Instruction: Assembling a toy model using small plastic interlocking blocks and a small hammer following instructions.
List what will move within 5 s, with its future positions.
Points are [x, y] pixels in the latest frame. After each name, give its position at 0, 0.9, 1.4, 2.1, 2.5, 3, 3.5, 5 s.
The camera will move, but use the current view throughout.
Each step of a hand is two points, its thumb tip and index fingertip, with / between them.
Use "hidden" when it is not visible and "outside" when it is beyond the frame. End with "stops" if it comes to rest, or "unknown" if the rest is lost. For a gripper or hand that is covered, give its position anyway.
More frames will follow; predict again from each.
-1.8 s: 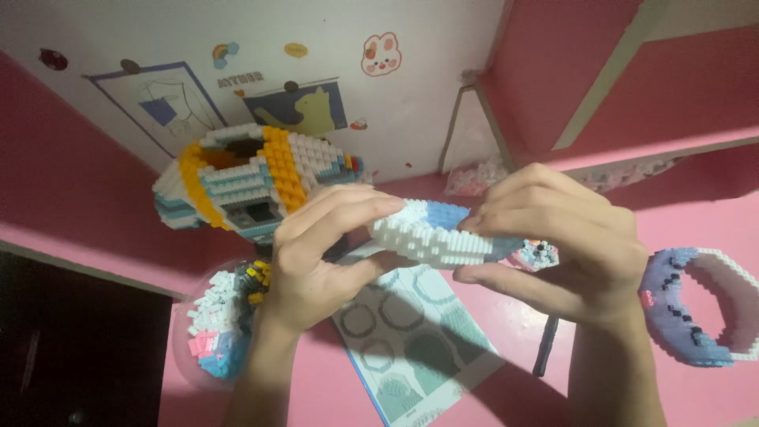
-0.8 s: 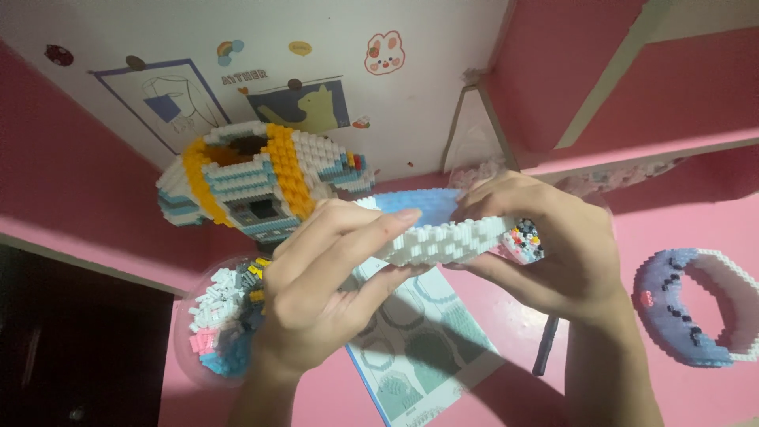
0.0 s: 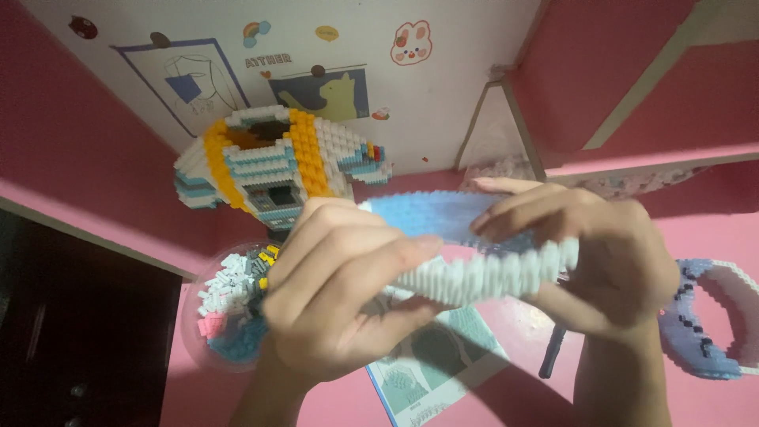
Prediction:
blue and white block ring: [465, 247] [522, 253] [544, 281] [554, 324] [513, 305] [447, 342] [455, 367] [458, 410]
left hand: [454, 296]/[431, 252] [423, 313]/[429, 285] [469, 375]/[465, 351] outside/[499, 370] outside/[469, 395] [405, 399]/[390, 386] [457, 412]/[426, 331] outside/[456, 395]
right hand: [512, 290]/[553, 242] [556, 318]/[567, 342] [531, 316]/[565, 375] [498, 344]/[508, 368] [491, 356]/[481, 354] [571, 352]/[521, 271] [488, 385]/[489, 362] outside

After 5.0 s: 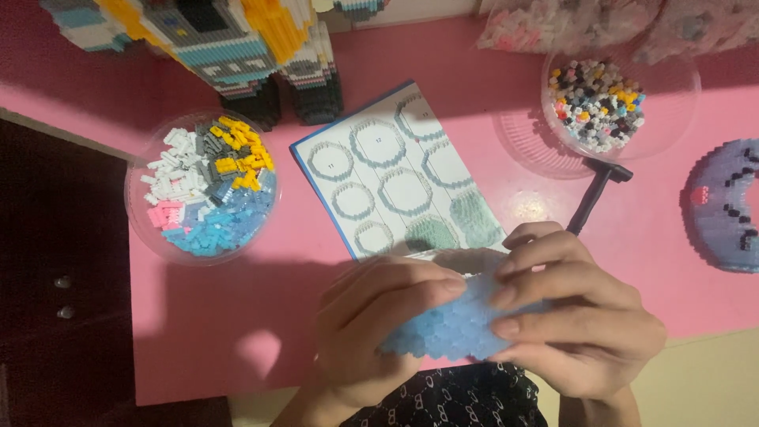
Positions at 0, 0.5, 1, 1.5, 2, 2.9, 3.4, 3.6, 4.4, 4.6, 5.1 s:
blue and white block ring: [457, 308] [459, 305] [469, 300] [460, 303] [451, 301] [470, 292] [466, 239] [448, 225] [363, 254] [351, 260] [364, 276]
blue block ring with face pattern: [728, 206] [728, 206] [728, 206] [728, 206] [728, 206] [728, 206] [728, 206] [728, 206] outside outside outside
left hand: [438, 341]/[456, 291] [453, 311]/[463, 292] [430, 277]/[425, 277] [416, 281]/[412, 283] [418, 289]/[411, 293] [470, 295]/[434, 240] [417, 264]/[453, 224] [398, 237]/[422, 193] [296, 216]/[321, 204] [254, 233]/[314, 206] [300, 256]/[343, 206]
right hand: [491, 359]/[505, 332] [476, 349]/[490, 307] [494, 330]/[507, 280] [498, 345]/[526, 294] [535, 340]/[549, 323] [504, 312]/[506, 271] [555, 244]/[510, 204] [597, 276]/[675, 218] [708, 194]/[751, 195] [712, 195]/[727, 180] [715, 223]/[727, 169]

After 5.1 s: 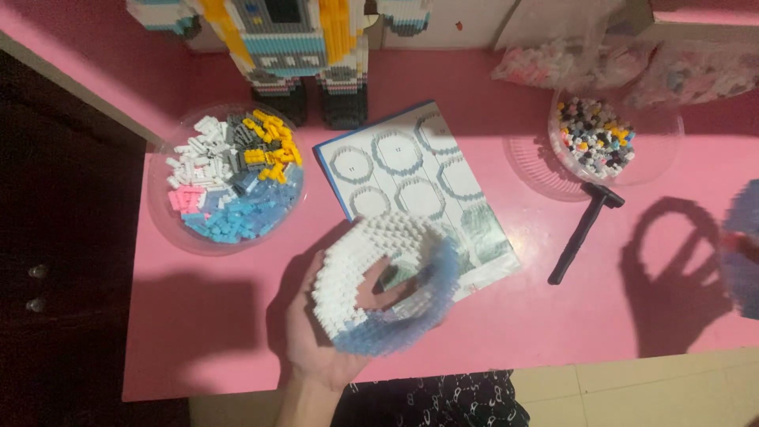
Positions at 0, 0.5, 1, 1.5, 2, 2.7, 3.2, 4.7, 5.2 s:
blue and white block ring: [385, 283] [448, 282] [508, 316] [493, 277] [493, 281] [496, 282] [429, 246] [404, 313] [418, 300]
blue block ring with face pattern: [742, 249] [547, 219] [495, 237] [503, 188] [499, 198] [502, 201] [750, 118] hidden [641, 210]
left hand: [328, 261]/[370, 218] [379, 213]/[485, 219] [396, 226]/[476, 211] [401, 203]/[476, 189] [399, 190]/[498, 189] [401, 193]/[495, 191] [336, 216]/[413, 176] [332, 264]/[377, 246] [352, 259]/[397, 250]
right hand: [687, 261]/[696, 215] [637, 320]/[518, 93] [588, 302]/[428, 157] [554, 229]/[456, 91] [559, 236]/[436, 108] [564, 238]/[443, 121] [698, 171]/[677, 42] [665, 322]/[697, 276] [461, 272]/[449, 248]

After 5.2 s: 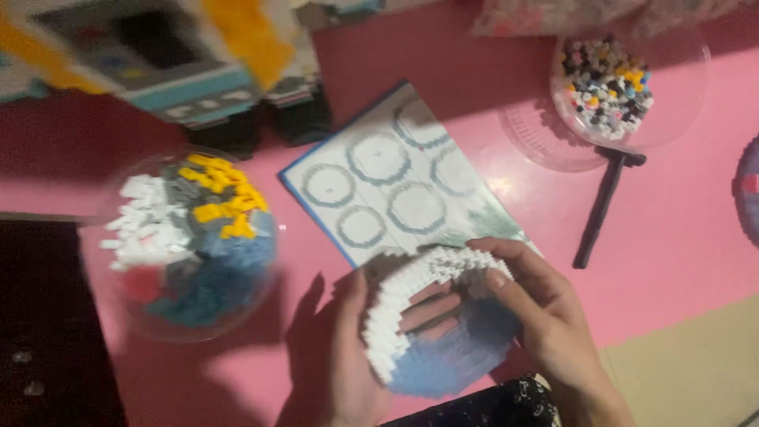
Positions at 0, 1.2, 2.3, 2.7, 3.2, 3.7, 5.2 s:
blue and white block ring: [439, 320] [458, 281] [506, 336] [490, 344] [494, 342] [494, 347] [497, 354]
left hand: [353, 281]/[406, 256] [511, 339]/[439, 239] [510, 358]/[485, 315] [489, 348]/[468, 329] [499, 362]/[481, 334] [498, 344]/[487, 340] [519, 370]/[517, 363]
right hand: [489, 280]/[470, 248] [445, 318]/[468, 232] [594, 358]/[584, 346] [546, 376]/[538, 367] [546, 369]/[524, 359] [588, 369]/[528, 364] [569, 368]/[559, 373]

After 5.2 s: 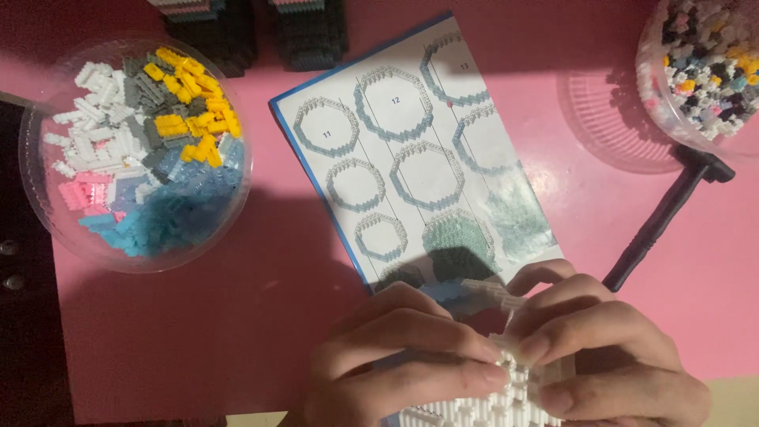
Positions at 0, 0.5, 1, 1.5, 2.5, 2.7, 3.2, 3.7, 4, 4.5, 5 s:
blue and white block ring: [474, 368] [473, 375] [497, 371] [490, 377] [490, 374] [490, 373] [491, 372] [497, 375] [495, 376] [492, 364] [482, 354]
left hand: [498, 396]/[497, 389] [498, 384]/[502, 375] [522, 421]/[503, 349] [492, 358]/[499, 359] [491, 350]/[491, 347] [488, 351]/[494, 350] [500, 369]/[492, 342] [493, 350]/[488, 343] [492, 352]/[487, 345] [501, 350]/[484, 316] [449, 365]/[462, 316]
right hand: [568, 402]/[553, 404] [548, 417]/[556, 385] [609, 391]/[598, 372] [536, 396]/[516, 393] [543, 397]/[514, 385] [547, 394]/[515, 383] [574, 405]/[557, 392] [548, 378]/[515, 385] [545, 387]/[523, 377] [607, 393]/[566, 381] [500, 409]/[508, 361]

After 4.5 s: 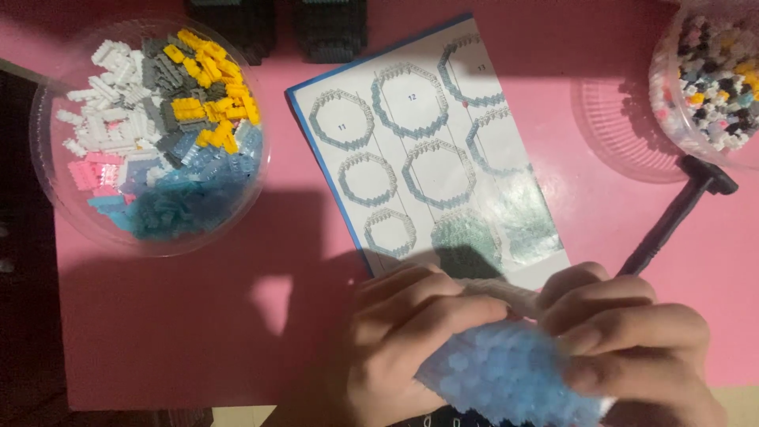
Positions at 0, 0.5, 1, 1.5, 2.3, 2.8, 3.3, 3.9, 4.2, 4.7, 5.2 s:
blue and white block ring: [504, 358] [494, 349] [483, 332] [469, 351] [473, 356] [461, 346] [458, 339] [460, 355] [466, 356] [474, 325] [460, 306]
left hand: [513, 345]/[500, 310] [459, 359]/[477, 310] [476, 359]/[474, 298] [429, 351]/[445, 322] [421, 372]/[440, 341] [447, 343]/[434, 328] [437, 352]/[439, 311] [429, 360]/[444, 335] [431, 382]/[440, 341] [465, 349]/[448, 319] [480, 261]/[469, 249]
right hand: [617, 388]/[575, 377] [509, 403]/[518, 356] [511, 364]/[524, 325] [462, 408]/[478, 342] [472, 405]/[496, 371] [478, 402]/[498, 373] [479, 396]/[501, 365] [474, 415]/[510, 395] [488, 394]/[510, 394] [518, 365]/[529, 330] [511, 292]/[513, 278]

